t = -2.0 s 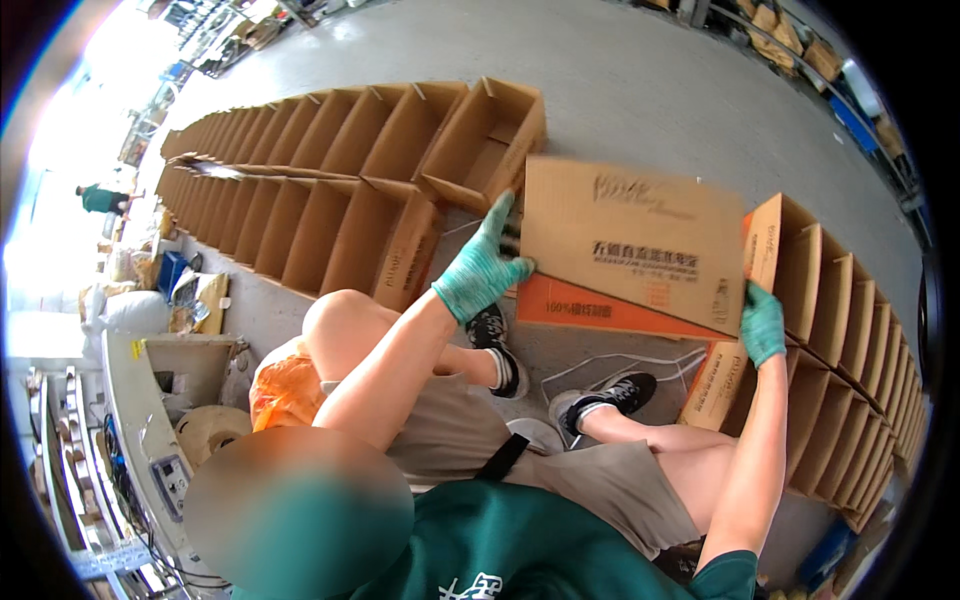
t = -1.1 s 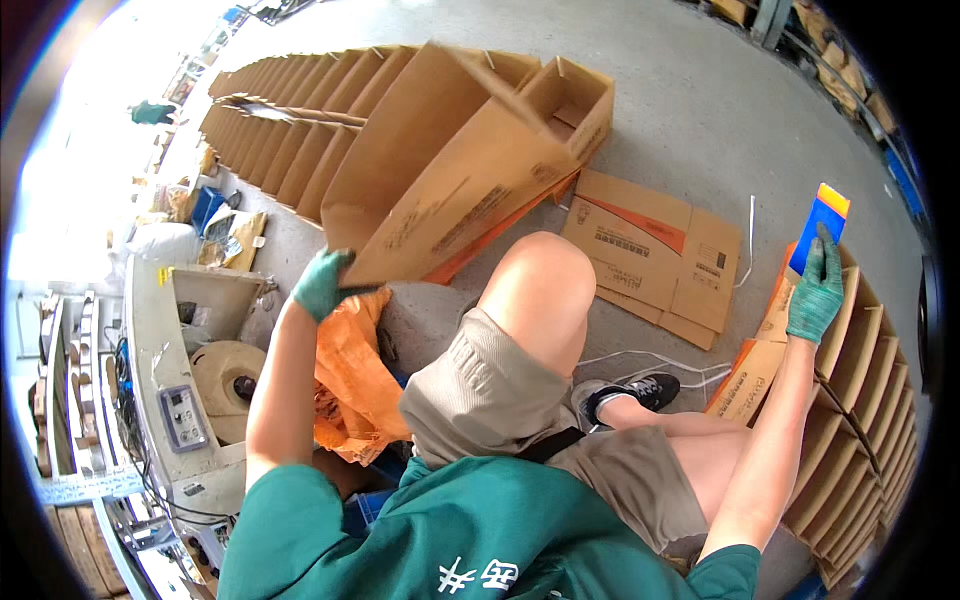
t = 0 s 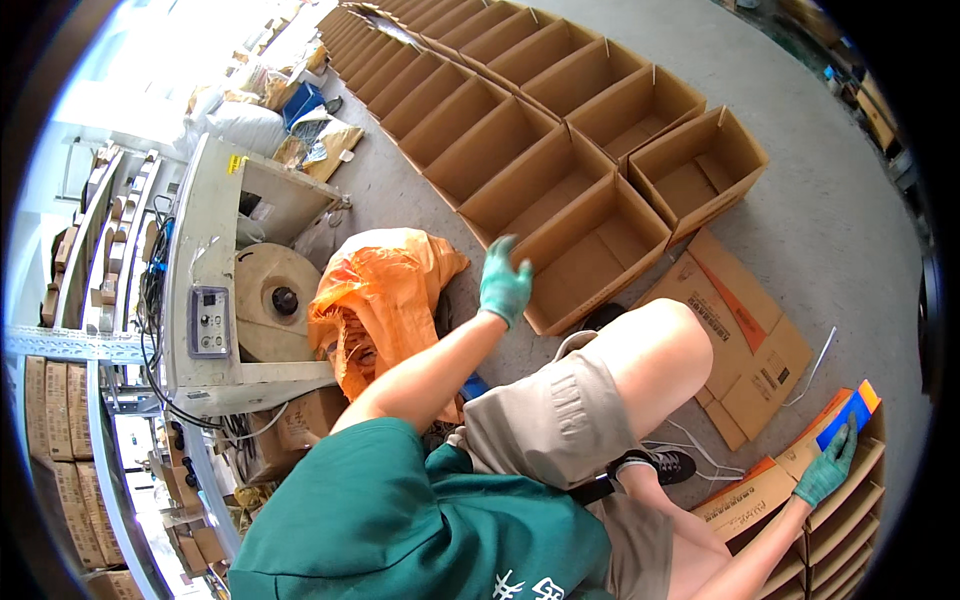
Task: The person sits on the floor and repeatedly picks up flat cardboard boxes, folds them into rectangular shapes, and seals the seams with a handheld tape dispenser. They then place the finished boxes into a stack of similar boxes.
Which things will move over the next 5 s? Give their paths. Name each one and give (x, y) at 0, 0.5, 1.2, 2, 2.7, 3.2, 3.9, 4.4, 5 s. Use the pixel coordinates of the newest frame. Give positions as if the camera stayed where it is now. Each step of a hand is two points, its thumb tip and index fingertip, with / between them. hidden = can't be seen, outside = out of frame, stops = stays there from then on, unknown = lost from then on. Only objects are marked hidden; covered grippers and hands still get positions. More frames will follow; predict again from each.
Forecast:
brown and orange cardboard box: (735, 333) (735, 333) (735, 329) (756, 322) (738, 348) (755, 349) (732, 360) (723, 354) (725, 370)
blue and orange tape dispenser: (849, 417) (806, 394) (735, 414) (745, 451) stops
left hand: (527, 263)/(512, 241) (661, 304)/(663, 306) (681, 287)/(676, 274) (697, 254)/(712, 244) (678, 261)/(684, 256) (701, 261)/(696, 245) (670, 348)/(687, 323) (694, 325)/(695, 250) (689, 284)/(692, 277)
right hand: (845, 427)/(851, 416) (800, 407)/(806, 397) (720, 415)/(725, 408) (808, 410)/(832, 380) (783, 419)/(793, 380) (778, 423)/(776, 417) (731, 408)/(750, 383) (786, 396)/(782, 388) (756, 401)/(776, 391)

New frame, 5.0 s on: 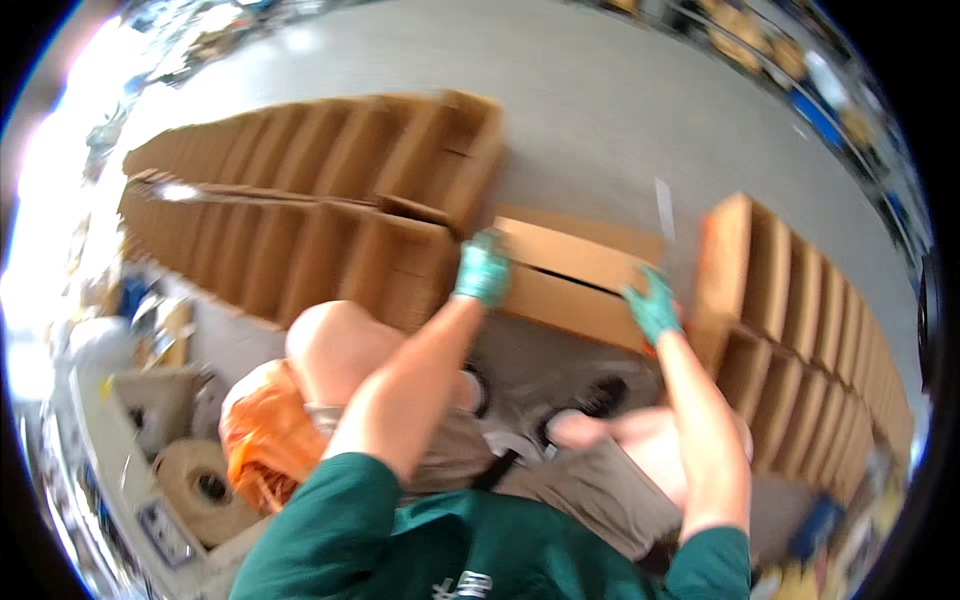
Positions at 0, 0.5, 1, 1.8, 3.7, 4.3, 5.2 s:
brown and orange cardboard box: (570, 280) (567, 264) (564, 272) (566, 275) (558, 256) stops
blue and orange tape dispenser: (645, 325) (645, 325) (651, 320) (659, 313) (614, 272) (609, 263) (603, 264)
left hand: (486, 238)/(486, 231) (512, 235)/(495, 221) (503, 244)/(494, 229) (489, 239)/(474, 218) (572, 256)/(581, 264) (465, 234)/(471, 243) (519, 253)/(498, 220)
right hand: (617, 282)/(632, 260) (627, 278)/(646, 245) (624, 286)/(640, 257) (635, 314)/(637, 307) (628, 280)/(611, 257) (613, 272)/(604, 258) (604, 271)/(597, 256)

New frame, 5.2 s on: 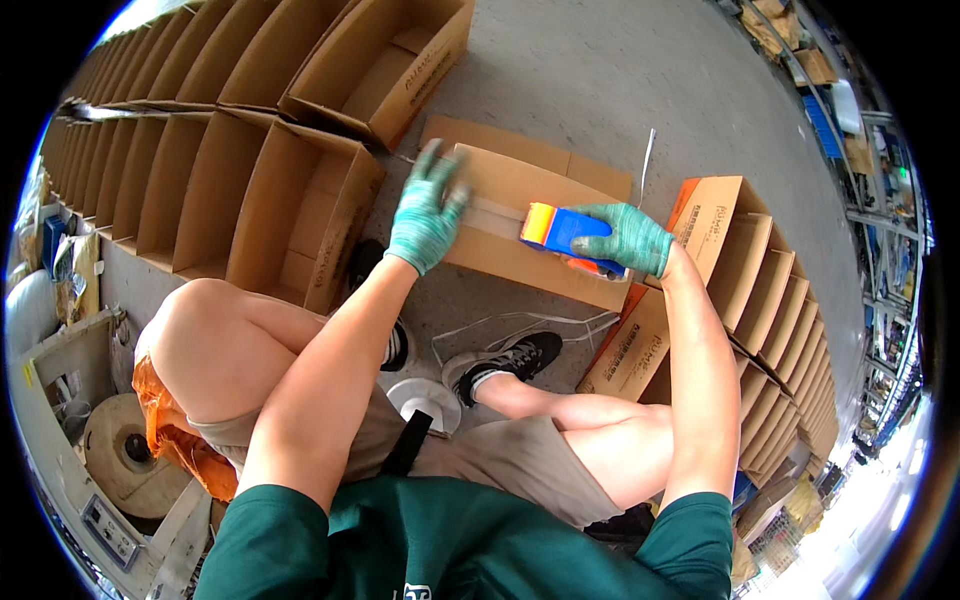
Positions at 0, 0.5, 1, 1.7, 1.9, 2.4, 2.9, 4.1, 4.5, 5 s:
brown and orange cardboard box: (525, 225) (541, 232) (545, 235) (530, 229) (509, 225) (511, 224) (531, 167) (691, 189) stops
brown and orange cardboard box: (533, 150) (533, 150) (533, 150) (533, 150) (533, 150) (533, 150) (533, 150) (533, 150) (509, 199) (515, 167)
blue and orange tape dispenser: (573, 238) (706, 300) (640, 274) (611, 272) (598, 264) (604, 284) (604, 284) (604, 284) (604, 273) (609, 310)
left hand: (468, 199)/(448, 156) (489, 240)/(480, 174) (465, 205)/(472, 165) (450, 179)/(430, 141) (454, 189)/(422, 143) (452, 186)/(424, 146) (377, 100)/(408, 128) (402, 194)/(401, 187) (407, 194)/(399, 184) (362, 143)/(355, 133)
right hand: (573, 248)/(566, 221) (704, 310)/(695, 283) (637, 287)/(643, 266) (594, 253)/(579, 259) (601, 260)/(613, 256) (547, 199)/(569, 175) (685, 231)/(635, 219) (614, 256)/(626, 243) (571, 295)/(581, 274) (577, 303)/(582, 298)

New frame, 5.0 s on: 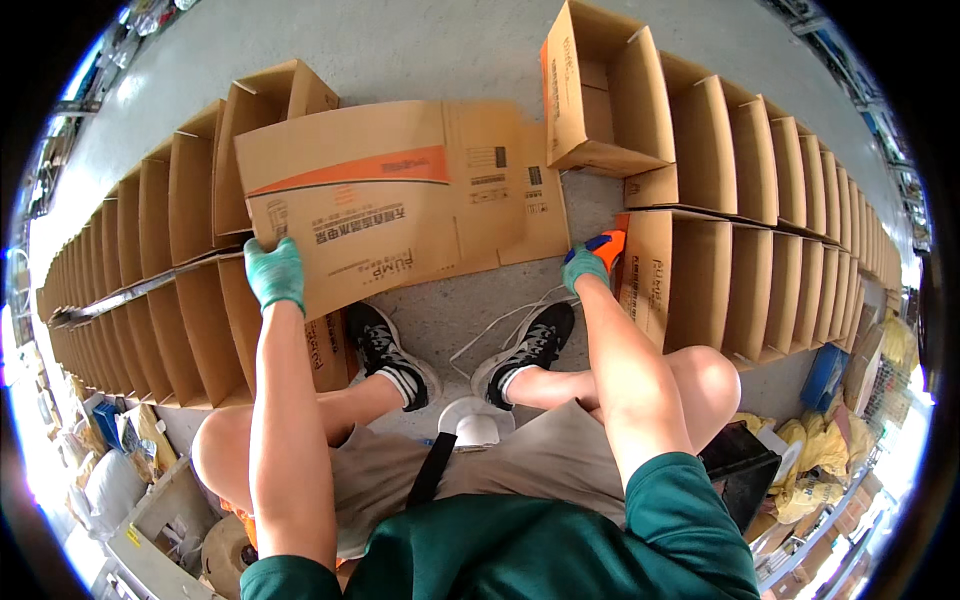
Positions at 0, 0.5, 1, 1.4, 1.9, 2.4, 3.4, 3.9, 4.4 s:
brown and orange cardboard box: (393, 195) (450, 363) (485, 357) (464, 369) (447, 347) (461, 354) (416, 320) (402, 331) (377, 302)
blue and orange tape dispenser: (600, 252) (607, 332) (607, 332) (607, 332) (607, 332) (607, 332) (607, 332) (581, 270) (591, 246)
left hand: (285, 243)/(277, 237) (291, 296)/(273, 267) (318, 253)/(311, 245) (320, 251)/(317, 254) (304, 252)/(299, 255) (380, 302)/(374, 272) (346, 243)/(331, 217) (353, 250)/(334, 221) (353, 255)/(333, 226)
right hand: (570, 260)/(575, 252) (564, 185)/(547, 163) (578, 207)/(540, 185) (589, 232)/(546, 204) (559, 239)/(561, 250) (516, 238)/(509, 207) (508, 241)/(514, 193) (580, 236)/(578, 231) (585, 232)/(591, 227)

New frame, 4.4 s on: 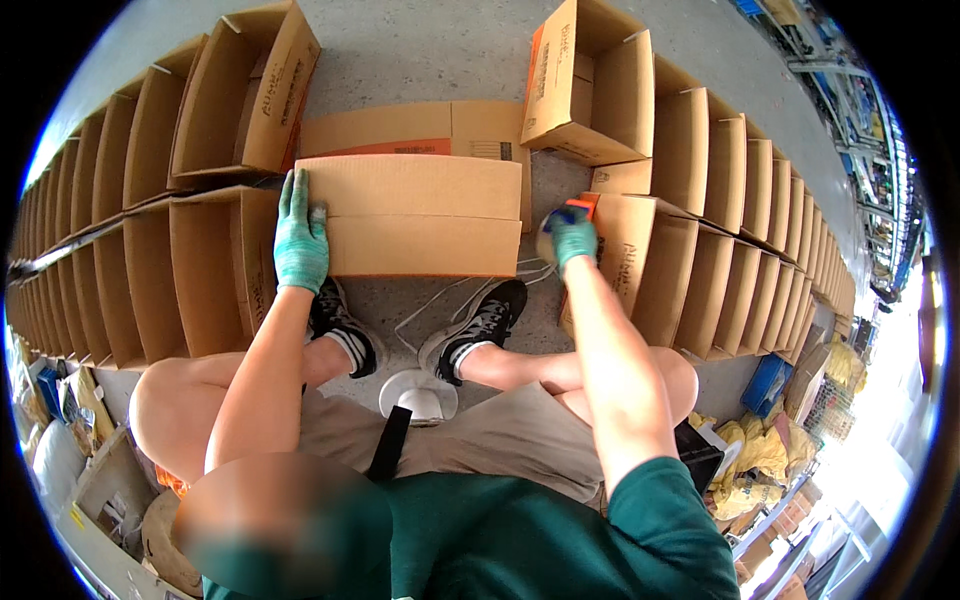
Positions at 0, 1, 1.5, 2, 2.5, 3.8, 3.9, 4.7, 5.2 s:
brown and orange cardboard box: (408, 216) (429, 213) (451, 211) (443, 207) (411, 212) (428, 204) (429, 206) (427, 220) (427, 220)
brown and orange cardboard box: (633, 267) (600, 255) (587, 264) stops
blue and orange tape dispenser: (566, 228) (679, 266) (721, 263) (734, 268) (424, 226) (467, 231) (470, 231) (480, 237) (468, 240)
left hand: (320, 202)/(304, 168) (348, 193)/(357, 156) (531, 228)/(542, 202) (506, 222)/(504, 179) (415, 218)/(407, 181) (356, 194)/(318, 160) (352, 194)/(325, 164) (442, 209)/(468, 224) (337, 216)/(337, 223)
right hand: (556, 216)/(562, 213) (726, 262)/(697, 222) (770, 297)/(742, 211) (719, 250)/(679, 166) (470, 236)/(445, 177) (513, 238)/(511, 226) (517, 237)/(516, 226) (533, 241)/(537, 232) (516, 239)/(527, 232)

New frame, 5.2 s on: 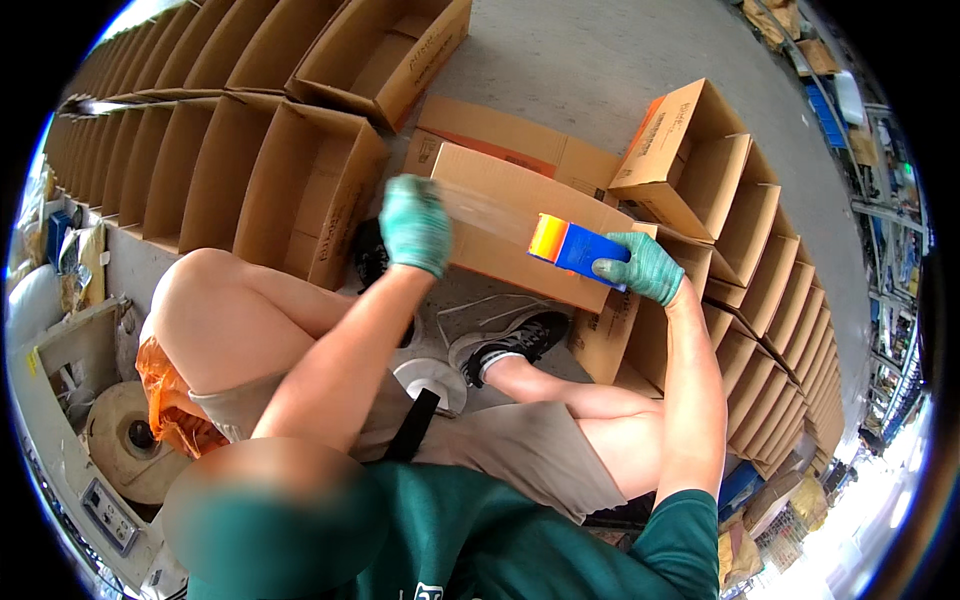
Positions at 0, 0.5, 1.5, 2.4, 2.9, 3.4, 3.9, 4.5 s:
brown and orange cardboard box: (518, 225) (518, 225) hidden hidden (488, 218) (510, 218) (550, 234) (550, 234)
brown and orange cardboard box: (633, 318) (633, 318) (633, 318) (633, 318) (633, 318) (661, 311) (652, 309) (677, 346)
blue and orange tape dispenser: (579, 250) (575, 247) (539, 233) (601, 280) (567, 272) (605, 299) (821, 361) (799, 324)
left hand: (434, 189)/(431, 196) (405, 185)/(405, 194) unknown
right hand: (593, 269)/(600, 268) (587, 262)/(600, 264) (556, 252)/(575, 260) (603, 298)/(624, 280) (558, 290)/(565, 271) (602, 290)/(607, 282) (854, 388)/(857, 364) (832, 341)/(834, 321)

